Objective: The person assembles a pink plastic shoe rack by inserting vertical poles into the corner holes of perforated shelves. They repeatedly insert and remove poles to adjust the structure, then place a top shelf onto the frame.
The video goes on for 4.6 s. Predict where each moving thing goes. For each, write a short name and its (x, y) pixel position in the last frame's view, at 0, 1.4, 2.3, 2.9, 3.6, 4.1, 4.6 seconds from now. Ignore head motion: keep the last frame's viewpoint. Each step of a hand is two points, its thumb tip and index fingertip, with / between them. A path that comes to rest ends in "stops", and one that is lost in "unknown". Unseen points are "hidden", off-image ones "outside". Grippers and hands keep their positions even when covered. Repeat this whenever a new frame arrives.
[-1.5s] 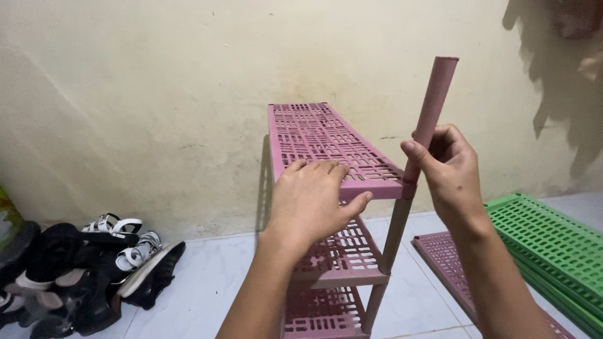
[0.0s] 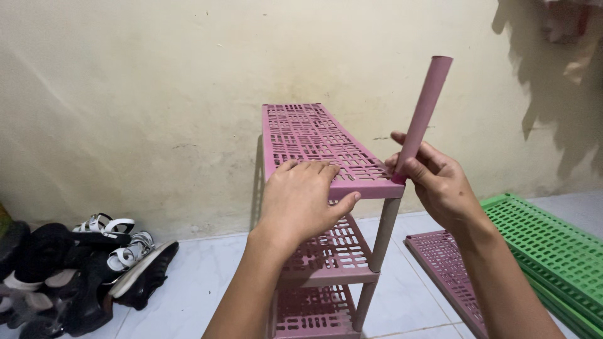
pink plastic pole: (421, 119) outside outside outside outside outside outside
left hand: (355, 197)/(331, 169) (524, 229)/(530, 187) outside outside outside outside outside
right hand: (404, 160)/(396, 136) (600, 191)/(579, 158) outside outside outside outside outside

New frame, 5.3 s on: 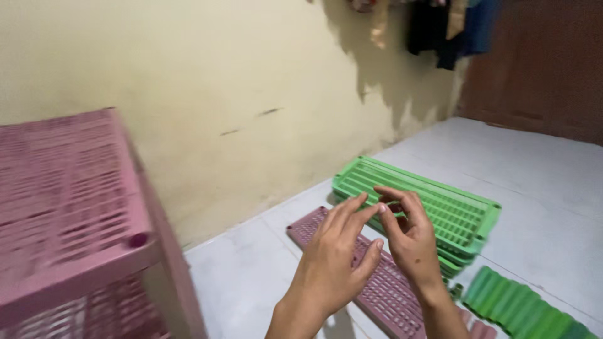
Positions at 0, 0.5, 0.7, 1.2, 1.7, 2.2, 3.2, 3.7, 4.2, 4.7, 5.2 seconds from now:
pink perforated shelf: (47, 188) (47, 188) (47, 188) (48, 200) (45, 197) (43, 199) (66, 185) (112, 175) (99, 195) (105, 193) (116, 194)
pink plastic shoe rack: (94, 306) (94, 306) (94, 306) outside outside outside outside outside outside outside outside
left hand: (381, 245)/(377, 205) outside/(22, 308) outside outside outside outside outside outside outside outside outside
right hand: (379, 206)/(378, 188) (182, 258)/(164, 230) outside outside outside outside (115, 316)/(72, 285) outside outside outside outside

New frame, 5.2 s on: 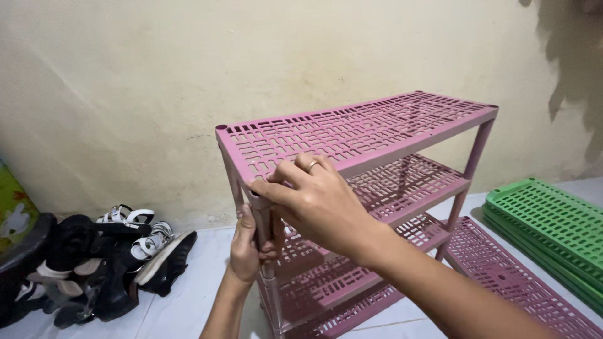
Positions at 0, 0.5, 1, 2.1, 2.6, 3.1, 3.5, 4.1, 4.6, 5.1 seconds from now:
pink perforated shelf: (363, 129) (362, 130) (366, 117) (342, 134) (349, 130) (330, 123) (308, 128) (278, 131) (273, 132) (275, 126)
pink plastic shoe rack: (363, 231) (360, 232) (355, 229) (343, 224) (347, 220) (332, 221) (312, 222) (284, 225) stops
pink plastic pole: hidden hidden (404, 146) hidden (413, 144) (439, 150) (427, 163) hidden hidden hidden
left hand: (239, 207)/(274, 228) (239, 200)/(265, 195) (238, 194)/(267, 196) (225, 190)/(256, 198) (215, 186)/(247, 195) (160, 154)/(190, 163) (135, 143)/(145, 147) (349, 200)/(350, 191) (417, 179)/(426, 177) (420, 162)/(427, 179)
right hand: (276, 208)/(255, 184) (266, 208)/(248, 179) (263, 169)/(248, 144) (442, 135)/(478, 97) (483, 123)/(483, 119) (499, 149)/(495, 133) (461, 176)/(467, 153) (409, 188)/(423, 154) (433, 171)/(418, 145) (418, 156)/(419, 132)

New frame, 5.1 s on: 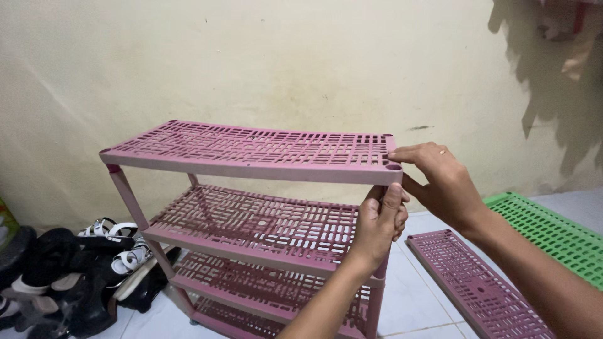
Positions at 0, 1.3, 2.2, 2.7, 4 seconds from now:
pink perforated shelf: (259, 148) (264, 148) (294, 140) (295, 140) (296, 133)
pink plastic shoe rack: (266, 245) (262, 245) (291, 245) (311, 250) (311, 250)
left hand: (395, 185)/(404, 202) (383, 190)/(395, 213) (219, 185)/(251, 203) (278, 220)/(282, 221) (283, 151)/(265, 154)
right hand: (395, 178)/(394, 157) (389, 153)/(383, 139) (351, 195)/(354, 173) (369, 199)/(350, 172) (353, 165)/(343, 139)

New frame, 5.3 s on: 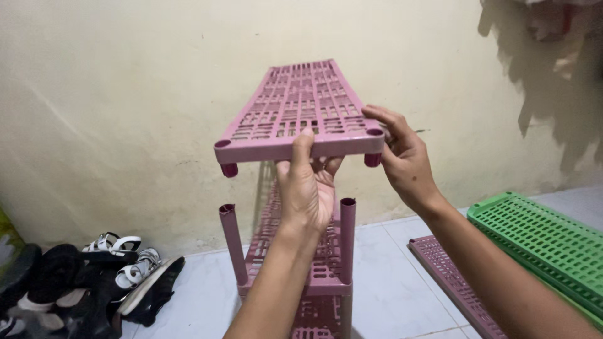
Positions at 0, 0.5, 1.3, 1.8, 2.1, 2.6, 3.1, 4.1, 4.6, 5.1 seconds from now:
pink perforated shelf: (300, 101) (385, 106) outside outside (601, 235) (542, 228) (502, 253) (479, 275) (496, 287) (496, 287)
left hand: (308, 131)/(304, 119) (363, 152)/(366, 134) (432, 180)/(462, 180) (444, 197)/(467, 197) (425, 198)/(447, 199) (406, 200)/(423, 199) (433, 235)/(441, 236) (430, 272)/(438, 274) (427, 269)/(432, 272) (419, 233)/(419, 227)
right hand: (368, 137)/(364, 110) (461, 128)/(451, 114) outside outside outside outside outside outside outside (573, 312)/(575, 305)

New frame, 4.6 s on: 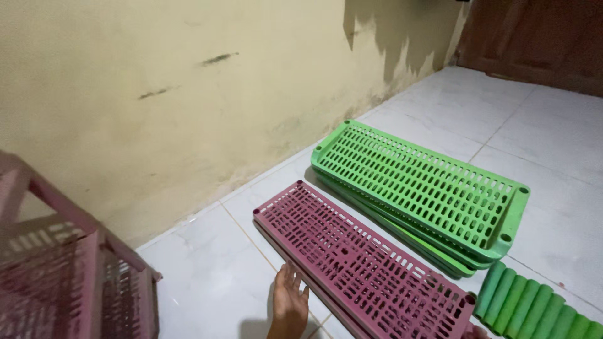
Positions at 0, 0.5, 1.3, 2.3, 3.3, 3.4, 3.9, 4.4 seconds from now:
left hand: (280, 269)/(290, 261) (229, 268)/(236, 241) unknown
right hand: (452, 312)/(452, 309) (443, 274)/(441, 258) unknown

